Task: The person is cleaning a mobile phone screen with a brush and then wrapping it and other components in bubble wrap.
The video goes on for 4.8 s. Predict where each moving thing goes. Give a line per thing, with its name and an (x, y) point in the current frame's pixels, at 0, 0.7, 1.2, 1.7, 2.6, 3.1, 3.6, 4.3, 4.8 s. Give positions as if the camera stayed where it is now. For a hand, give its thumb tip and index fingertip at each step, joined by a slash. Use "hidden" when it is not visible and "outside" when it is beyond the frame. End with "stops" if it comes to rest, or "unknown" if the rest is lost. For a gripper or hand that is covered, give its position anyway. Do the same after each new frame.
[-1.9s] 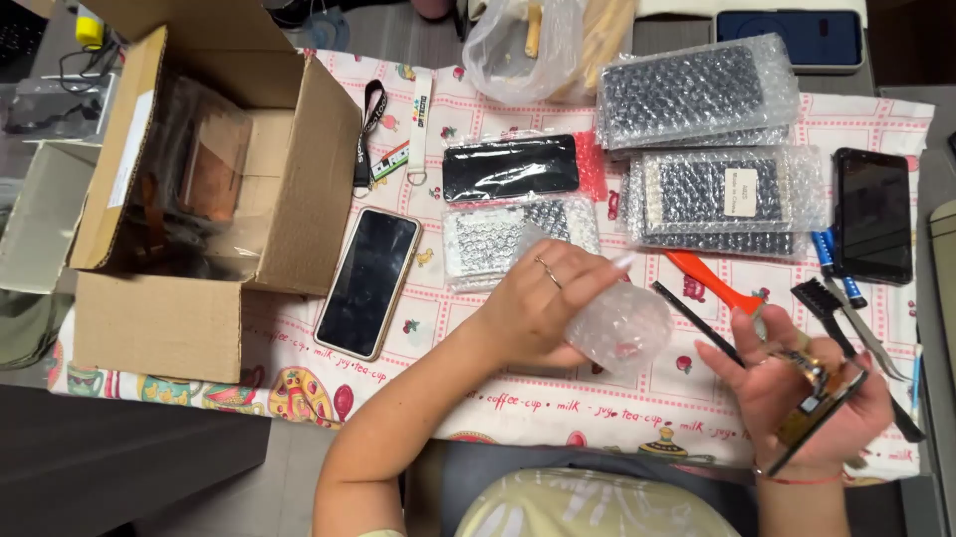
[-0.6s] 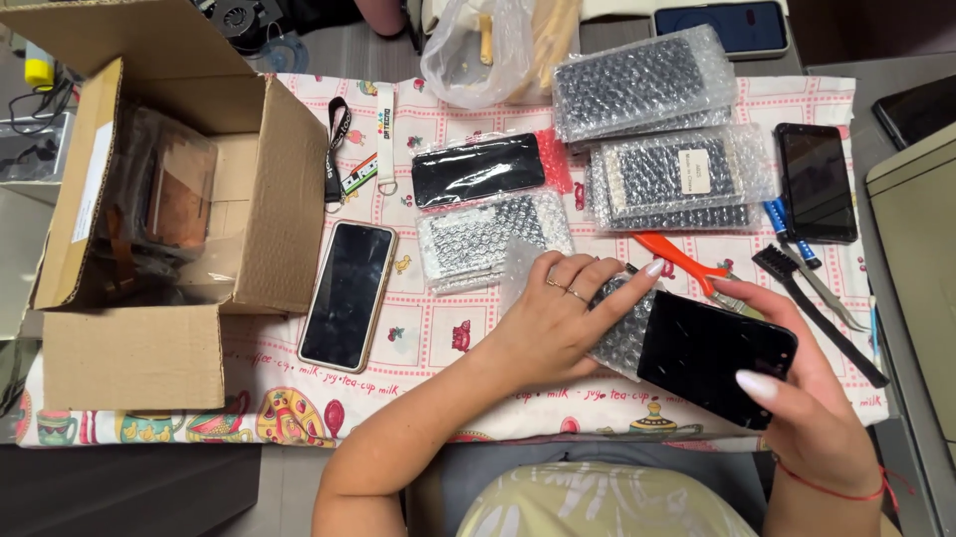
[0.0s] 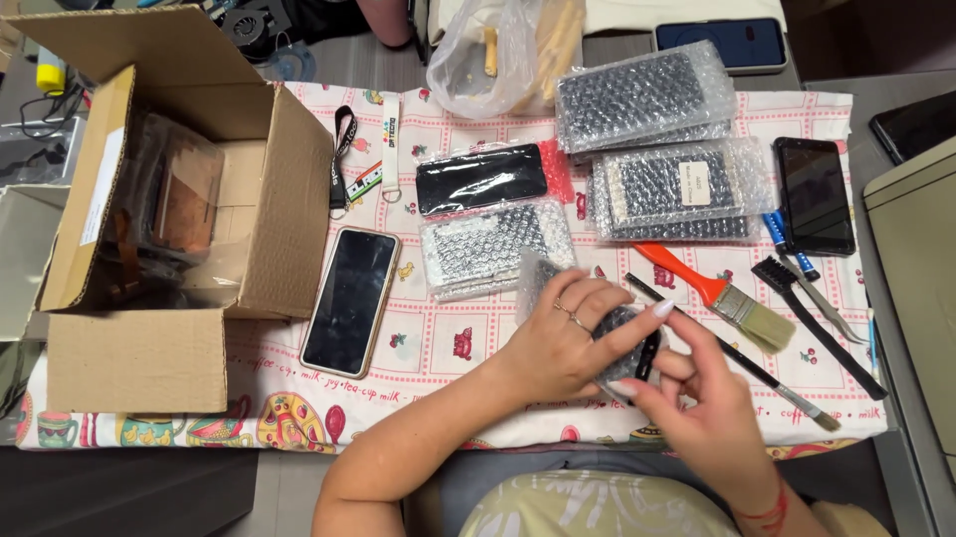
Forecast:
black phone screen with flex cables: (615, 340) (616, 359) (604, 354) (596, 343) (780, 298) (675, 190) (658, 196) stops
clear bubble wrap pouch: (583, 321) (604, 349) (595, 342) (605, 340) (786, 298) (681, 189) (666, 196) stops
bubble-wrapped white-framed phone screen: (494, 246) (494, 246) (494, 246) (494, 246) (494, 246) (494, 246) (494, 246) (480, 255) (583, 212)
left hand: (626, 358)/(655, 310) (627, 374)/(645, 316) (617, 372)/(640, 322) (647, 372)/(597, 284) (606, 317)/(587, 308) (612, 345)/(589, 335) (630, 371)/(617, 354) (630, 371)/(611, 363) (574, 296)/(546, 299)
right hand: (628, 387)/(657, 315) (634, 388)/(639, 325) (617, 392)/(640, 298) (759, 422)/(750, 379) (913, 307)/(893, 321) (757, 193)/(759, 179) (625, 244)/(668, 197) (534, 274)/(531, 250) (661, 230)/(637, 233)

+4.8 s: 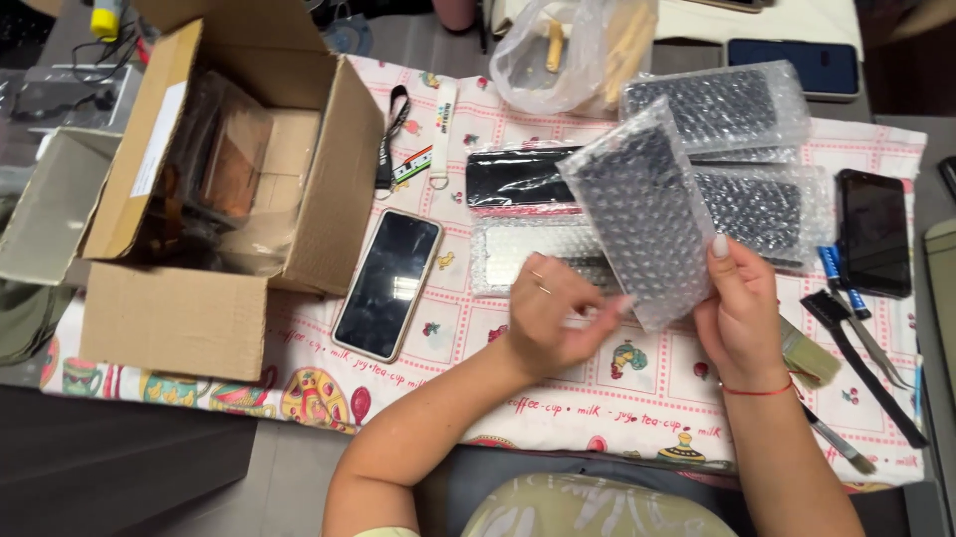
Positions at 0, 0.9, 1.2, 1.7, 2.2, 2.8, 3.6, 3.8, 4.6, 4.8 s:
bubble-wrapped white-framed phone screen: (642, 216) (574, 244) (597, 259) (607, 273) (603, 271) (591, 259) (593, 256) (612, 250) (641, 234) (643, 239)
left hand: (630, 301)/(599, 300) (520, 222)/(549, 186) (545, 231)/(579, 206) (499, 214)/(595, 201) (514, 213)/(593, 205) (513, 205)/(570, 196) (531, 220)/(570, 199) (561, 240)/(548, 196) (542, 196)/(583, 218) (534, 193)/(568, 220)
right hand: (715, 243)/(689, 244) (650, 290)/(657, 279) (626, 300)/(632, 289) (624, 337)/(634, 318) (625, 342)/(625, 317) (618, 324)/(618, 289) (618, 324)/(631, 289) (661, 304)/(654, 276) (668, 263)/(663, 258) (689, 278)/(685, 270)

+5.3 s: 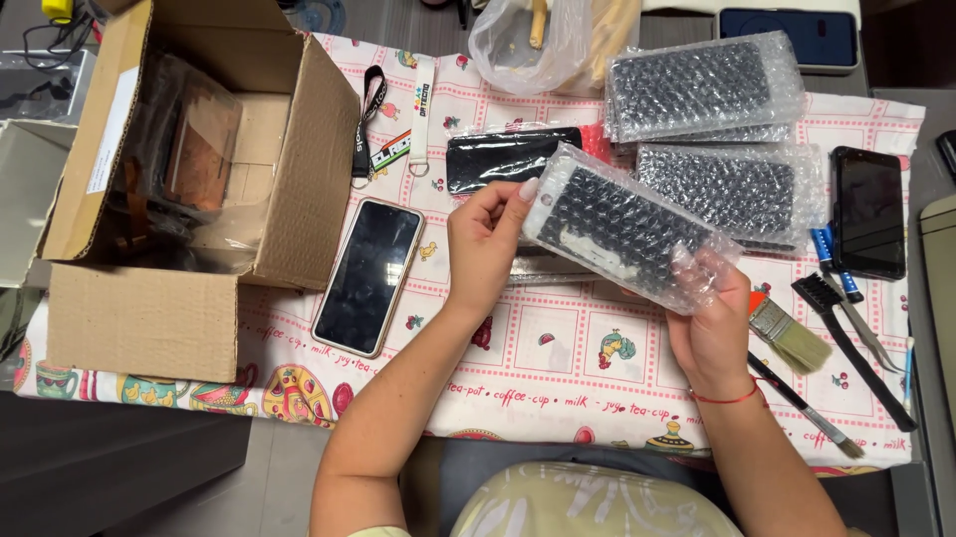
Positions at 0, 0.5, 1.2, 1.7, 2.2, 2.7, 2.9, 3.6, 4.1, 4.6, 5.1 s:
bubble-wrapped white-framed phone screen: (630, 230) (621, 230) (480, 128) (522, 213) (484, 230) stops
bubble wrap pouch with label: (538, 265) (538, 265) (518, 249) (525, 319) (634, 247) (589, 279) (577, 257) (625, 242) (651, 254) (650, 260) (668, 284)
cracked black phone screen: hidden hidden (521, 247) (531, 317) (630, 253) (584, 286) (576, 264) (621, 250) (645, 259) (650, 264) (670, 287)
left hand: (530, 183)/(539, 193) (542, 191)/(543, 175) (421, 142)/(424, 137) (480, 199)/(470, 155) (522, 219)/(501, 160) (569, 331)/(620, 217) (550, 294)/(594, 183) (542, 234)/(577, 176) (534, 206)/(571, 165) (540, 216)/(567, 194) (578, 266)/(586, 248)
right hand: (677, 258)/(670, 261) (676, 252)/(662, 255) (545, 289)/(543, 233) (578, 319)/(563, 303) (683, 260)/(664, 251) (700, 280)/(654, 285) (681, 314)/(681, 288) (676, 308)/(661, 301) (696, 309)/(693, 307) (704, 311)/(708, 310) (757, 301)/(739, 327)

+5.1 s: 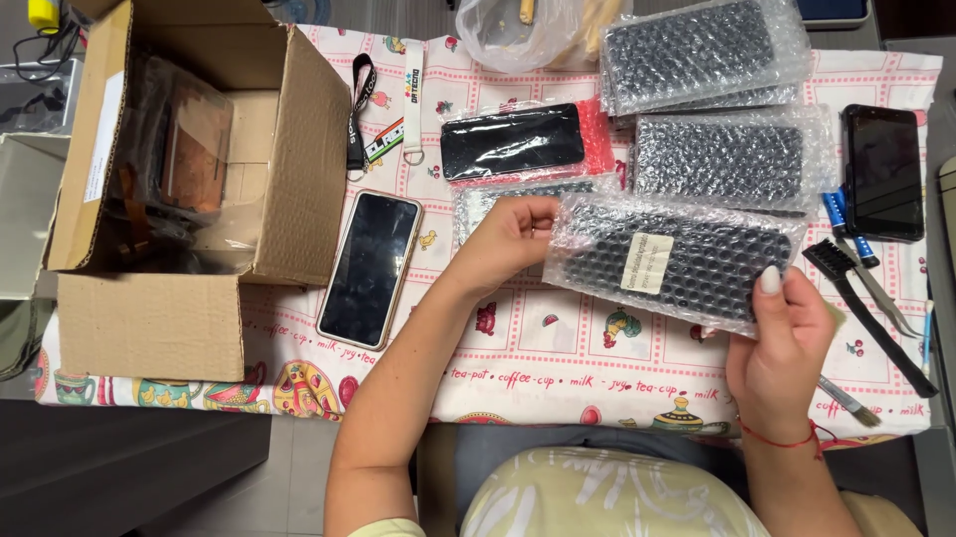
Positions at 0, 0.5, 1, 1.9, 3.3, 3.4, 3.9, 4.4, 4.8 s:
bubble wrap pouch with label: (672, 260) (755, 231) (583, 239) (541, 210) stops
cracked black phone screen: (677, 263) (579, 186) (492, 140) (644, 328) (641, 323) (641, 326) (646, 319) (641, 324) (637, 321)
long thin black brush: (834, 391) (834, 391) (834, 391) (766, 330) (784, 345) (797, 365) (749, 375) (784, 357) (751, 347)
left hand: (580, 247)/(588, 227) (503, 158)/(496, 166) (403, 126)/(403, 119) (613, 292)/(573, 291) (582, 331)/(624, 264) (580, 328)/(626, 262) (577, 325)/(625, 258) (575, 349)/(621, 264) (590, 361)/(628, 271)
right hand: (768, 272)/(750, 300) (865, 265)/(840, 278) (655, 260)/(623, 253) (768, 340)/(765, 318) (682, 327)/(710, 324) (695, 317)/(720, 315) (692, 344)/(692, 351) (701, 331)/(718, 323) (663, 318)/(687, 292)

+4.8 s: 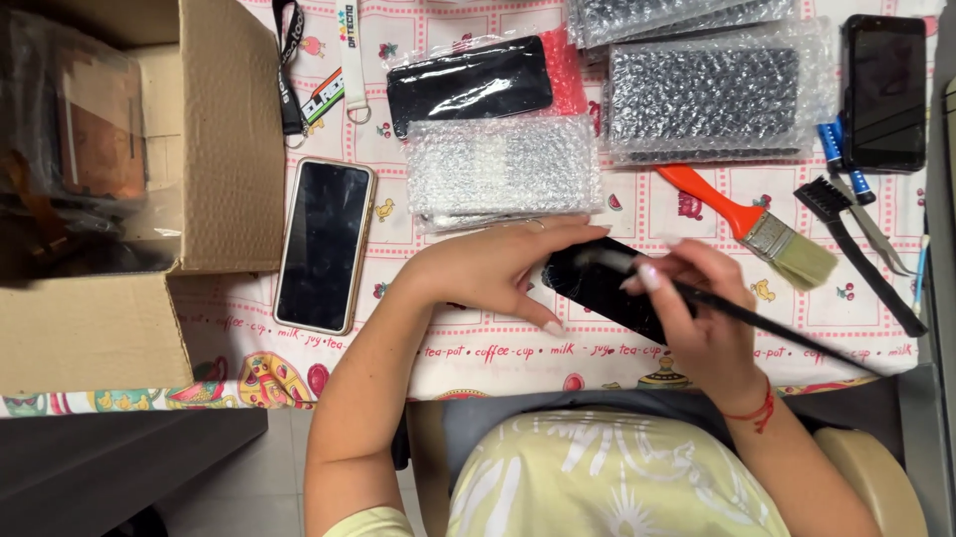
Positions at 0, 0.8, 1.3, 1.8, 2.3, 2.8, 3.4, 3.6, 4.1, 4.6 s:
cracked black phone screen: (615, 286) (624, 285) (628, 286) (630, 290) (622, 285) (621, 280) (621, 278) (638, 298) stops
long thin black brush: (739, 313) (787, 320) (833, 324) (854, 350) (882, 291) (851, 273) (863, 268) (858, 302) (806, 347) (760, 387)
left hand: (565, 335)/(605, 230) (555, 326)/(590, 225) (557, 322)/(592, 226) (562, 313)/(598, 231) (588, 333)/(559, 266) (595, 333)/(551, 271) (596, 344)/(555, 281) (601, 381)/(583, 311) (604, 371)/(589, 312) (606, 372)/(590, 309)
right hand: (645, 279)/(669, 249) (718, 295)/(750, 280) (785, 291)/(817, 286) (776, 319)/(795, 309) (771, 266)/(802, 247) (764, 255)/(783, 229) (800, 249)/(814, 229) (761, 256)/(760, 246) (715, 293)/(708, 295) (699, 324)/(695, 321)

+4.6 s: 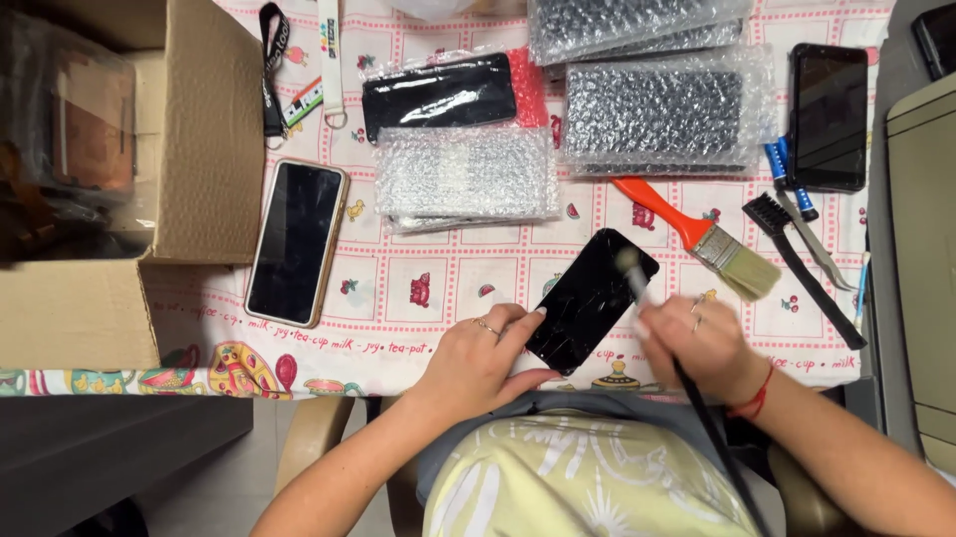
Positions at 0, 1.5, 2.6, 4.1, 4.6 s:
cracked black phone screen: (592, 301) (600, 299) (569, 278) stops
long thin black brush: (690, 388) (696, 412) (646, 406) (698, 449) (750, 392)
left hand: (553, 371)/(540, 311) (577, 379)/(549, 311) (523, 384)/(525, 349) (516, 380)/(520, 345) (512, 370)/(518, 346)
right hand: (638, 326)/(638, 324) (635, 334)/(623, 326) (576, 328)/(569, 336) (652, 378)/(677, 374) (704, 321)/(691, 320)

